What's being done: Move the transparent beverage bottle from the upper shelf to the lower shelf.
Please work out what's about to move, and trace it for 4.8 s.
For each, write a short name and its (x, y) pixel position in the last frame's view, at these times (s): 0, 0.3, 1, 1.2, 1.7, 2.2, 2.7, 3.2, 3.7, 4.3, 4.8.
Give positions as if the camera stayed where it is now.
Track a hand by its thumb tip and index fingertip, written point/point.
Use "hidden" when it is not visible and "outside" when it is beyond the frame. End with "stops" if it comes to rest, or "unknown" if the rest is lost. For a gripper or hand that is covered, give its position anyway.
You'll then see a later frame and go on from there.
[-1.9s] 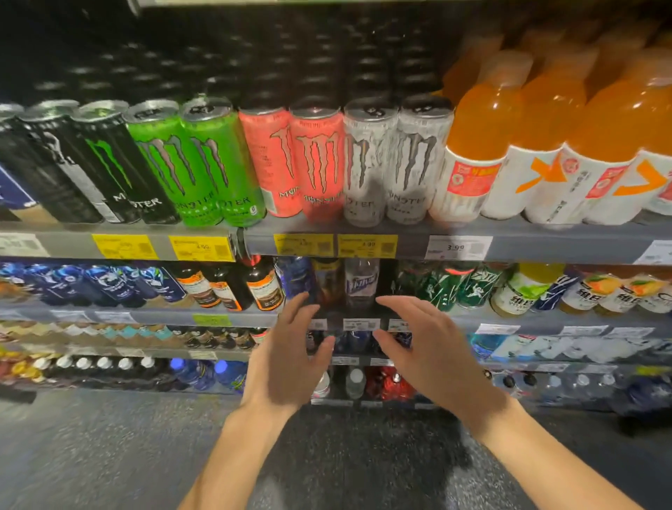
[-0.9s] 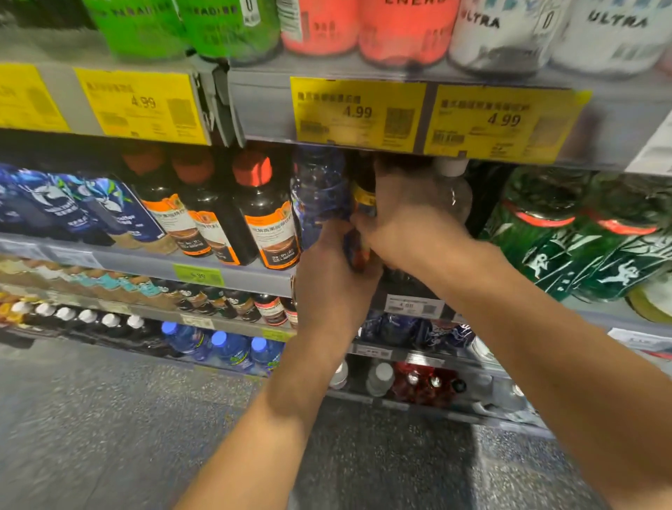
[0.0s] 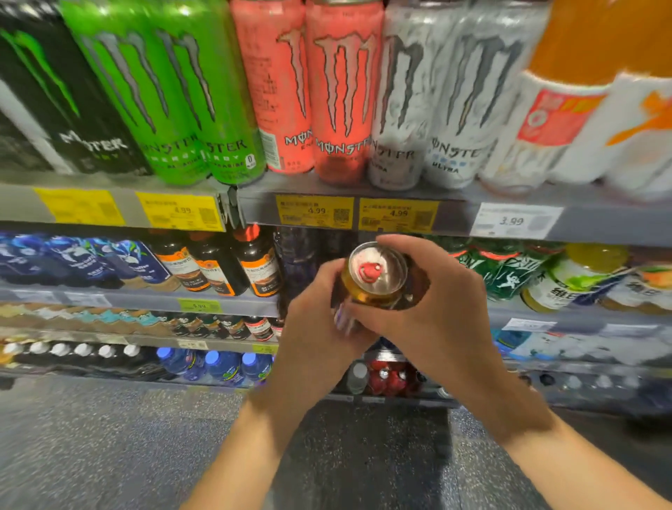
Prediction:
red and gold drink can: (372, 286) (429, 232) hidden hidden hidden hidden hidden hidden hidden hidden hidden
left hand: (383, 325)/(364, 269) (431, 320)/(423, 217) unknown
right hand: (347, 310)/(372, 241) (387, 281)/(475, 95) unknown

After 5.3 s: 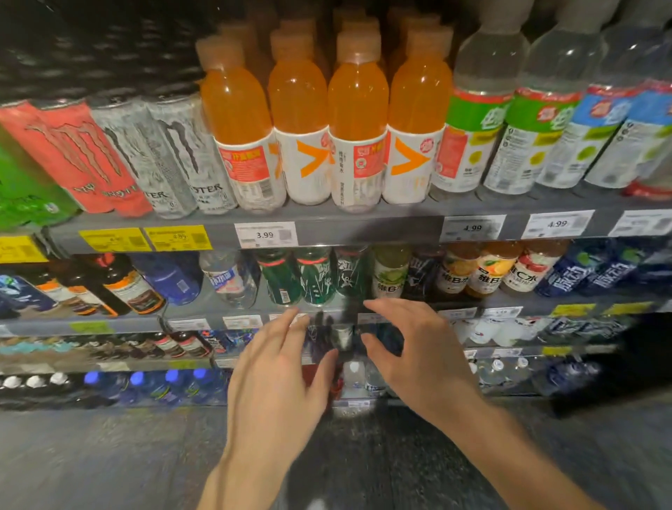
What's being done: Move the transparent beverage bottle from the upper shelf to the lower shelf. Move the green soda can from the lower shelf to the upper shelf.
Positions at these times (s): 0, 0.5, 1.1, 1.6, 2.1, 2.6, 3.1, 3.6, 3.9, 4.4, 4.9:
sports-cap bottle with navy label: (422, 271) (422, 271) (422, 271) (422, 271) (421, 272) (443, 282) (442, 312) (330, 355) (297, 388) (316, 391) (322, 382)
left hand: (328, 351)/(304, 323) (333, 350)/(321, 329) (377, 329)/(360, 307) (396, 326)/(375, 289) (410, 318)/(392, 287) (432, 314)/(418, 285) (449, 342)/(428, 283) (343, 392)/(325, 343) (298, 426)/(288, 376) (323, 418)/(313, 391) (329, 402)/(321, 382)
right hand: (365, 336)/(364, 296) (370, 325)/(377, 297) (408, 311)/(409, 281) (425, 298)/(435, 260) (420, 250)/(439, 242) (438, 298)/(449, 269) (451, 326)/(457, 282) (314, 388)/(332, 324) (277, 416)/(293, 362) (304, 409)/(315, 370) (315, 397)/(321, 371)

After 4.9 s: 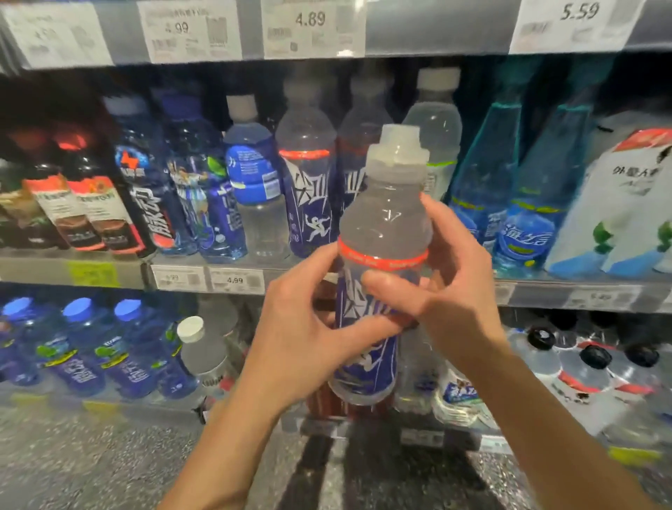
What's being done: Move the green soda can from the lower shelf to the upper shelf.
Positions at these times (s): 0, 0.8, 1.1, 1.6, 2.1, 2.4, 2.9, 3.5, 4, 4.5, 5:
sports-cap bottle with navy label: (380, 271) (446, 245) (481, 237) (489, 237) (517, 210) (484, 187) (426, 187) (430, 178) (425, 173) stops
white-capped bottle with lime label: (433, 137) (433, 137) (433, 137) (465, 171) (439, 191) (351, 224) (323, 220) (345, 235) (361, 243) (329, 310) (179, 377)
left hand: (403, 319)/(382, 252) (443, 279)/(428, 240) (448, 163)/(418, 124) (503, 167)/(432, 124) (452, 212)/(390, 130) (384, 231)/(327, 121) (369, 216)/(310, 117) (399, 217)/(334, 118) (406, 221)/(348, 118) (359, 293)/(337, 194) (225, 360)/(204, 256)
right hand: (363, 287)/(389, 200) (447, 259)/(470, 179) (491, 239)/(517, 171) (503, 243)/(538, 173) (543, 214)/(574, 148) (457, 199)/(561, 136) (392, 189)/(452, 135) (394, 160)/(438, 145) (424, 174)/(456, 118) (321, 275)/(329, 202) (183, 336)/(193, 263)

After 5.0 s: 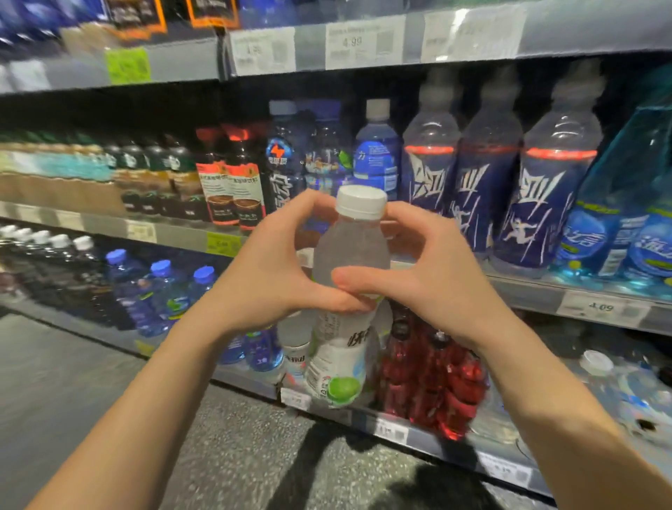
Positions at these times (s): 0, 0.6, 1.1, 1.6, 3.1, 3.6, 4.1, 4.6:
white-capped bottle with lime label: (346, 298) (307, 325) (315, 338) (319, 344) (322, 350) (332, 365) stops
left hand: (370, 300)/(357, 215) (308, 341)/(314, 275) (306, 302)/(293, 279) (297, 317)/(299, 294) (321, 306)/(323, 288) (371, 268)/(374, 266) (464, 250)/(450, 220) (469, 245)/(454, 214)
right hand: (337, 275)/(346, 221) (291, 319)/(315, 279) (299, 339)/(317, 301) (299, 336)/(320, 303) (312, 316)/(317, 287) (368, 280)/(365, 271) (477, 246)/(483, 215) (470, 250)/(478, 208)

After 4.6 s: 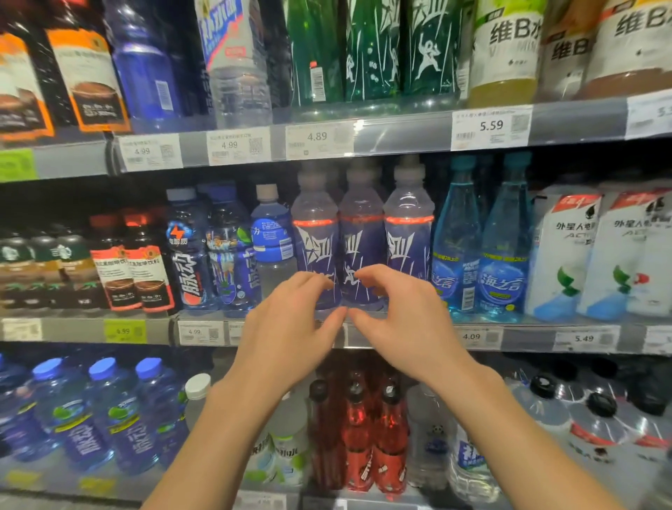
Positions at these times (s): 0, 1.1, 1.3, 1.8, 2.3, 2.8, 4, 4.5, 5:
clear bottle with blue and pink label: (234, 58) (234, 58) (234, 58) (244, 63) (236, 47) (373, 32) outside outside outside
left hand: (346, 302)/(335, 277) (318, 244)/(303, 223) (275, 146)/(243, 109) (273, 65)/(173, 9) (256, 77)/(198, 36) (347, 72)/outside unknown
right hand: (347, 307)/(351, 270) (348, 265)/(354, 223) (319, 178)/(325, 134) (249, 66)/(274, 17) (242, 59)/(279, 12) outside unknown

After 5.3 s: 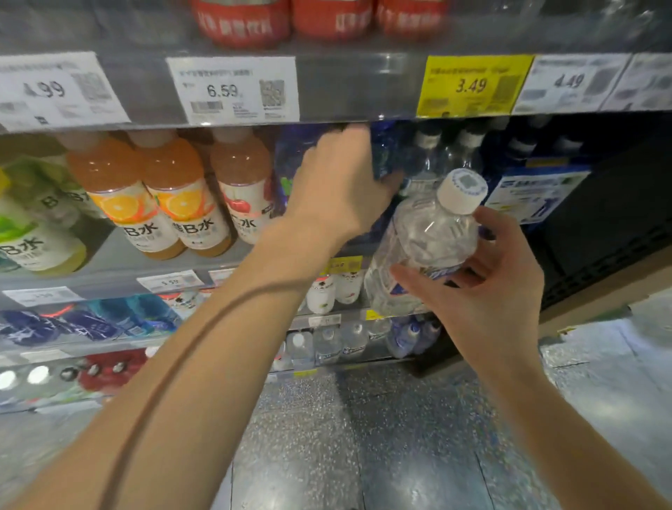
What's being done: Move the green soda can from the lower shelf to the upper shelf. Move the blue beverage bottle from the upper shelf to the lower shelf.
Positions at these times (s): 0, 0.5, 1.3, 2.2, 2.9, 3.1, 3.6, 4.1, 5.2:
clear bottle with blue and pink label: (423, 245) (456, 234) (390, 181) (350, 186) (343, 189) (343, 189) hidden hidden hidden
blue bottle with blue cap: (384, 158) (363, 187) (292, 301) (257, 309) (194, 284) (65, 313) outside outside outside
left hand: (400, 170)/(372, 135) (395, 179)/(361, 159) (294, 287)/(288, 257) (256, 296)/(250, 271) (145, 338)/(136, 224) (27, 420)/outside outside outside outside
right hand: (393, 267)/(456, 209) (426, 260)/(492, 208) (370, 200)/(424, 151) (334, 205)/(380, 169) (157, 354)/(181, 242) outside outside unknown

